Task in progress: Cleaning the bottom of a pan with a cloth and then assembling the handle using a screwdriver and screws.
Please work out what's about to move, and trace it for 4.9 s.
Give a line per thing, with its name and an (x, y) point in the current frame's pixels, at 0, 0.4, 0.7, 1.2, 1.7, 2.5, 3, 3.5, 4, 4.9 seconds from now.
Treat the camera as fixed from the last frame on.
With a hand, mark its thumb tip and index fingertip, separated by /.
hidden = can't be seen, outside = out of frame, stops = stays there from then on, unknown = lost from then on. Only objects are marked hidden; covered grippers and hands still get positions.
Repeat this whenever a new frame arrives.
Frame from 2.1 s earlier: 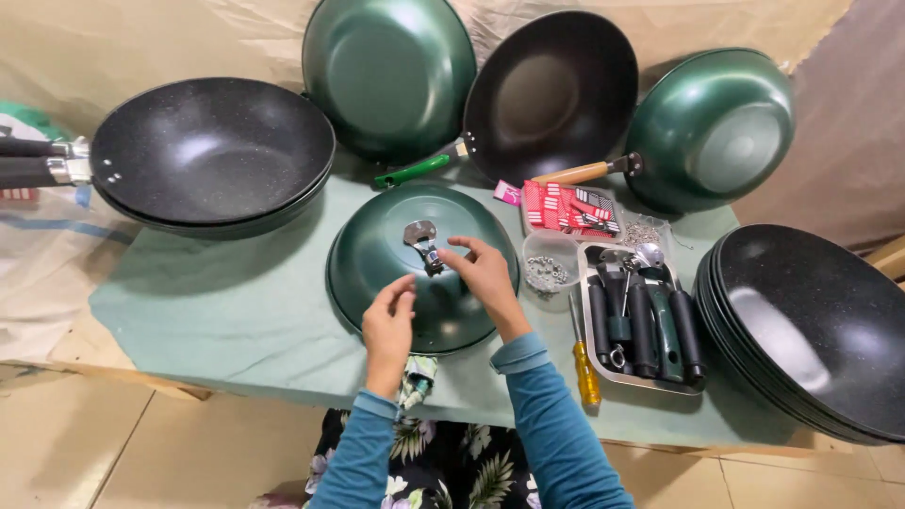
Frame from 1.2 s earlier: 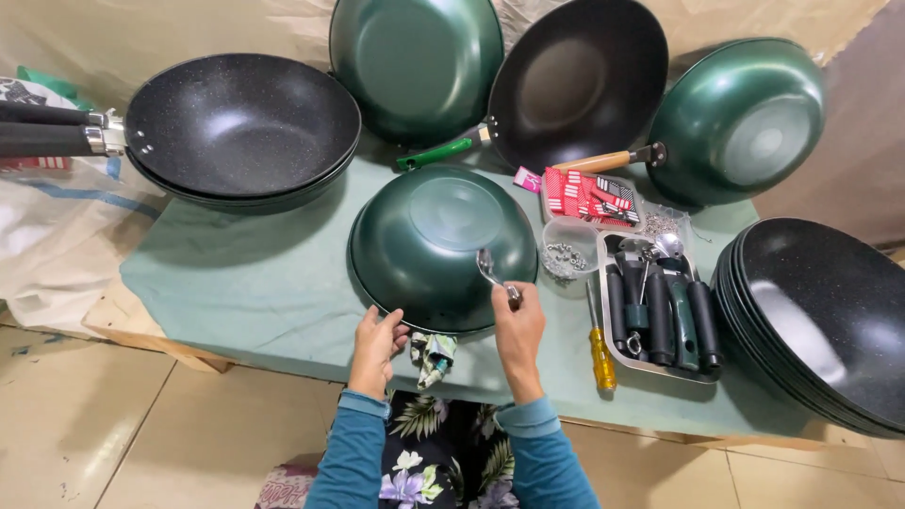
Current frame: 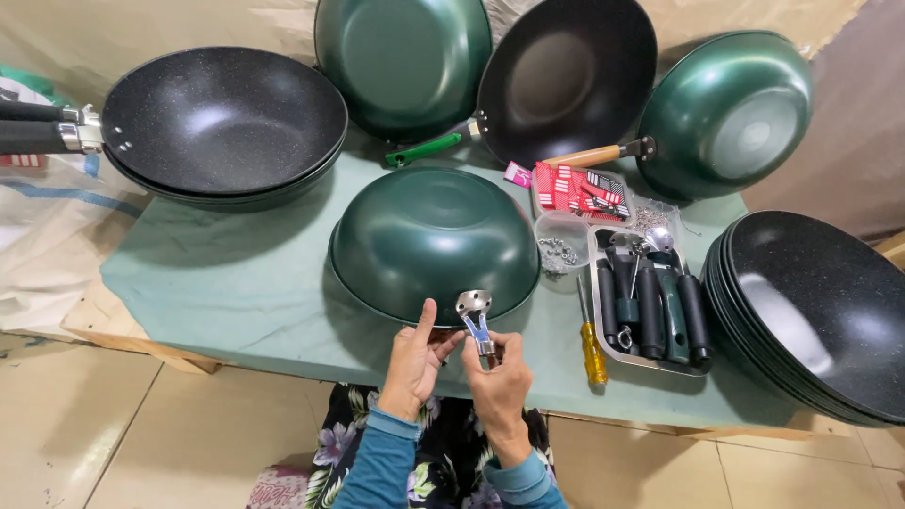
chrome handle bracket: (477, 318) (467, 321) (469, 320) (464, 321) (463, 321) (459, 321) (457, 320) (457, 319) (451, 320) (443, 325)
left hand: (426, 306)/(446, 321) (439, 306)/(456, 312) (453, 313)/(461, 315) (449, 310)/(462, 306) (447, 310)/(461, 320) (448, 306)/(452, 298) (448, 303)/(448, 293) (449, 301)/(454, 303) (444, 301)/(443, 319) (434, 307)/(433, 312)
right hand: (469, 344)/(486, 341) (460, 349)/(480, 345) (460, 348)/(481, 345) (450, 352)/(476, 345) (448, 357)/(476, 344) (506, 353)/(502, 318) (501, 344)/(499, 327) (483, 332)/(483, 322) (461, 312)/(463, 308) (455, 307)/(447, 303)

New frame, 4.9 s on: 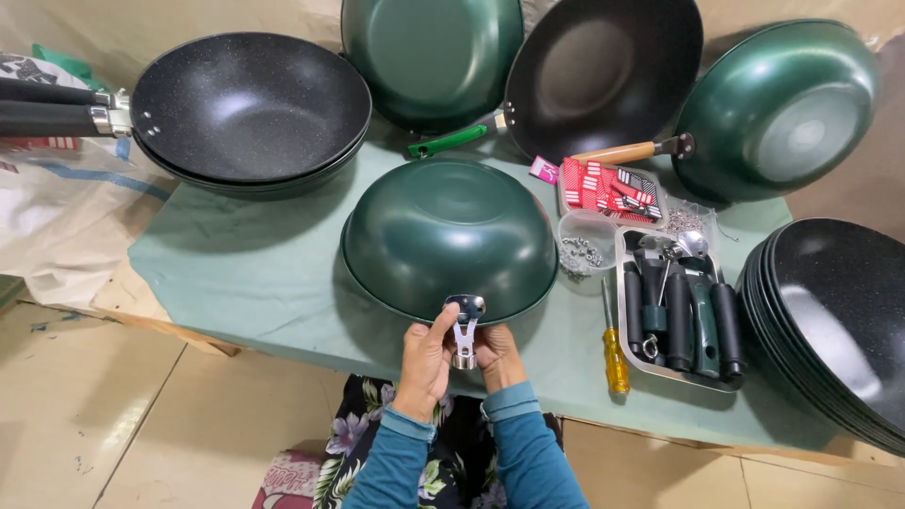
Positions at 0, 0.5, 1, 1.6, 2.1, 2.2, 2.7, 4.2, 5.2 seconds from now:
right hand: (477, 304)/(469, 300) (489, 299)/(476, 305) (506, 309)/(505, 297) (568, 320)/(567, 310) (471, 293)/(470, 281) (468, 292)/(464, 281) (470, 290)/(463, 282) (465, 292)/(469, 285) (508, 300)/(472, 298)

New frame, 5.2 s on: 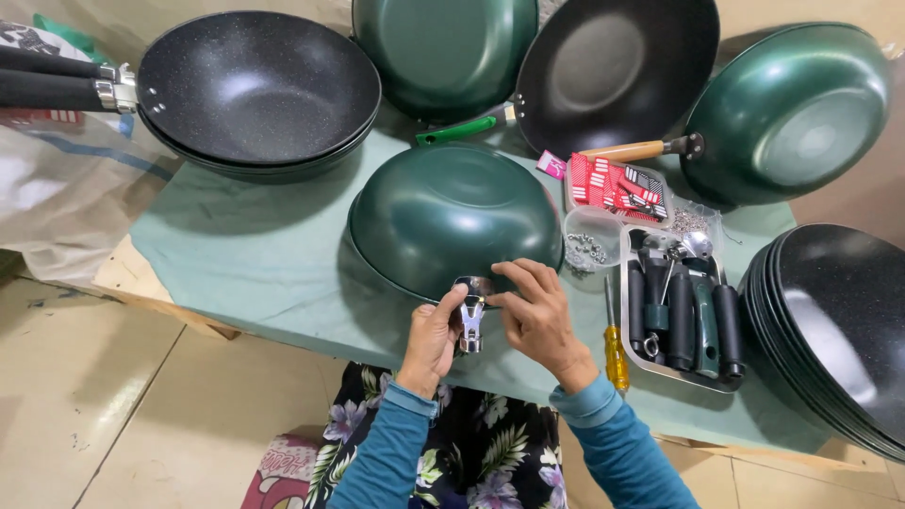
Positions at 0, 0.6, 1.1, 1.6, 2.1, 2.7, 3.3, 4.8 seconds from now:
chrome handle bracket: (472, 311) (471, 316) (466, 317) (455, 334) (450, 331) (456, 324) (462, 317) (462, 317)
left hand: (466, 288)/(464, 304) (465, 290)/(464, 306) (461, 294)/(458, 308) (451, 310)/(446, 317) (446, 333)/(430, 317) (521, 272)/(536, 261) (569, 229)/(567, 230) (575, 220)/(570, 213)
right hand: (516, 292)/(480, 289) (480, 283)/(467, 281) (468, 282)/(470, 281) (458, 305)/(461, 301) (460, 314)/(460, 305) (567, 256)/(561, 248) (588, 243)/(579, 241) (582, 243)/(580, 243)

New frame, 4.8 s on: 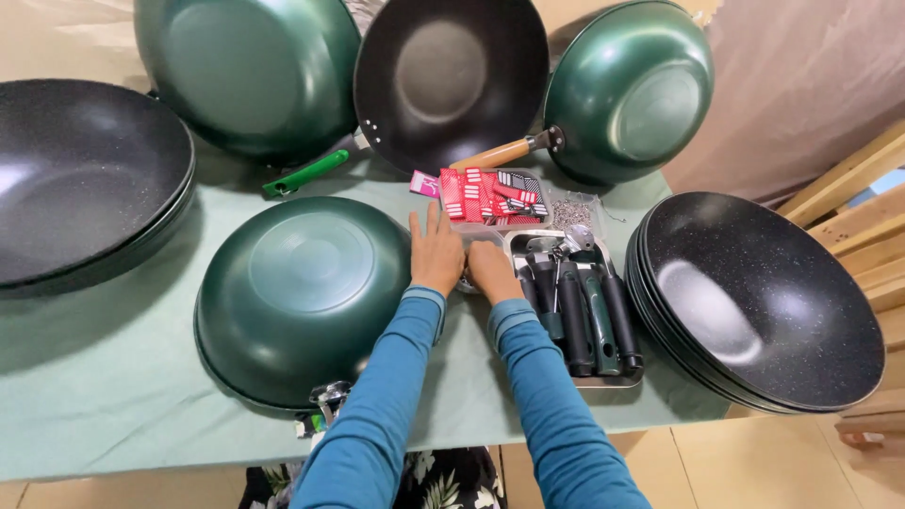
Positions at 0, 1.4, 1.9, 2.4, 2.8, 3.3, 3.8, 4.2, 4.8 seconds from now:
left hand: (456, 247)/(450, 240) (323, 392)/(329, 384) (292, 407)/(285, 403) (298, 401)/(283, 394) (306, 394)/(286, 385) (307, 404)/(306, 408) (303, 404)/(301, 405) (296, 406)/(292, 392) (293, 405)/(286, 383)
right hand: (473, 265)/(472, 265) (430, 346)/(424, 342) (418, 365)/(415, 353) (423, 375)/(422, 360) (404, 379)/(402, 369) (378, 385)/(376, 373) (375, 380)/(367, 366) (403, 361)/(390, 373) (404, 359)/(394, 385)

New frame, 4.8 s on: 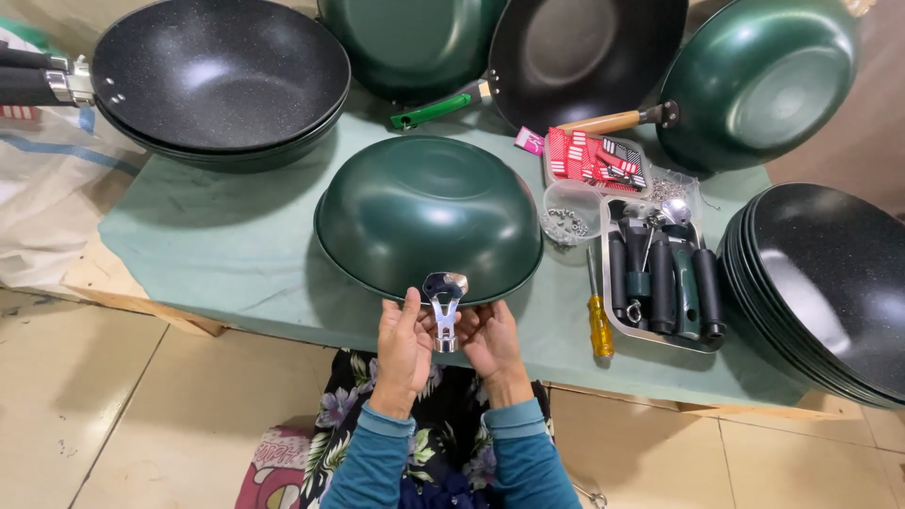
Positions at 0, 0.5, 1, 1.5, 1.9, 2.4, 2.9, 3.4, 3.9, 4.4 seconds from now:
right hand: (495, 284)/(484, 304) (520, 302)/(525, 277) (536, 293)/(539, 284) (467, 287)/(472, 277) (457, 283)/(470, 273) (454, 284)/(465, 279) (461, 284)/(465, 272) (453, 282)/(470, 274) (454, 285)/(467, 279) (467, 280)/(470, 274)

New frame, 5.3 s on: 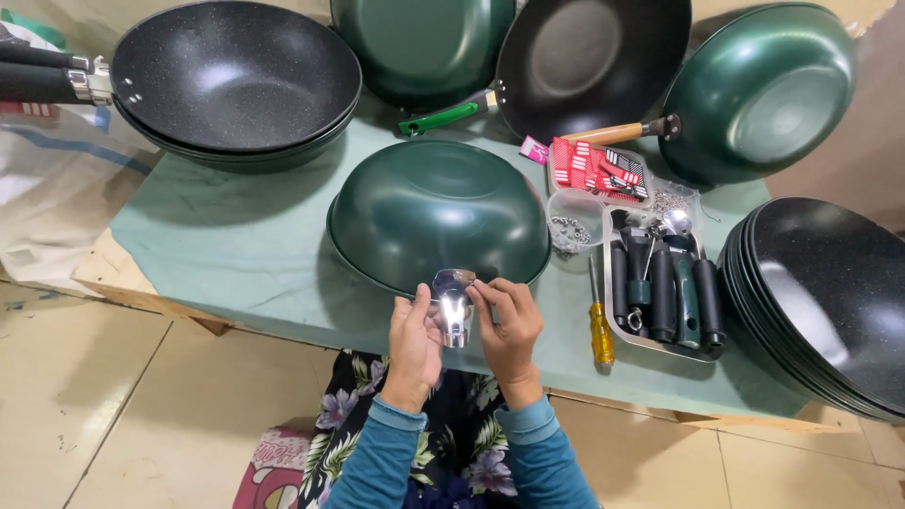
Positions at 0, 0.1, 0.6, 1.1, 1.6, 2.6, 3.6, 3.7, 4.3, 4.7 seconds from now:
right hand: (470, 286)/(476, 281) (469, 287)/(474, 281) (471, 286)/(479, 282) (471, 284)/(474, 281) (461, 281)/(478, 282) (460, 288)/(477, 274) (484, 292)/(475, 273) (499, 300)/(478, 288) (510, 308)/(476, 301) (503, 305)/(476, 286)

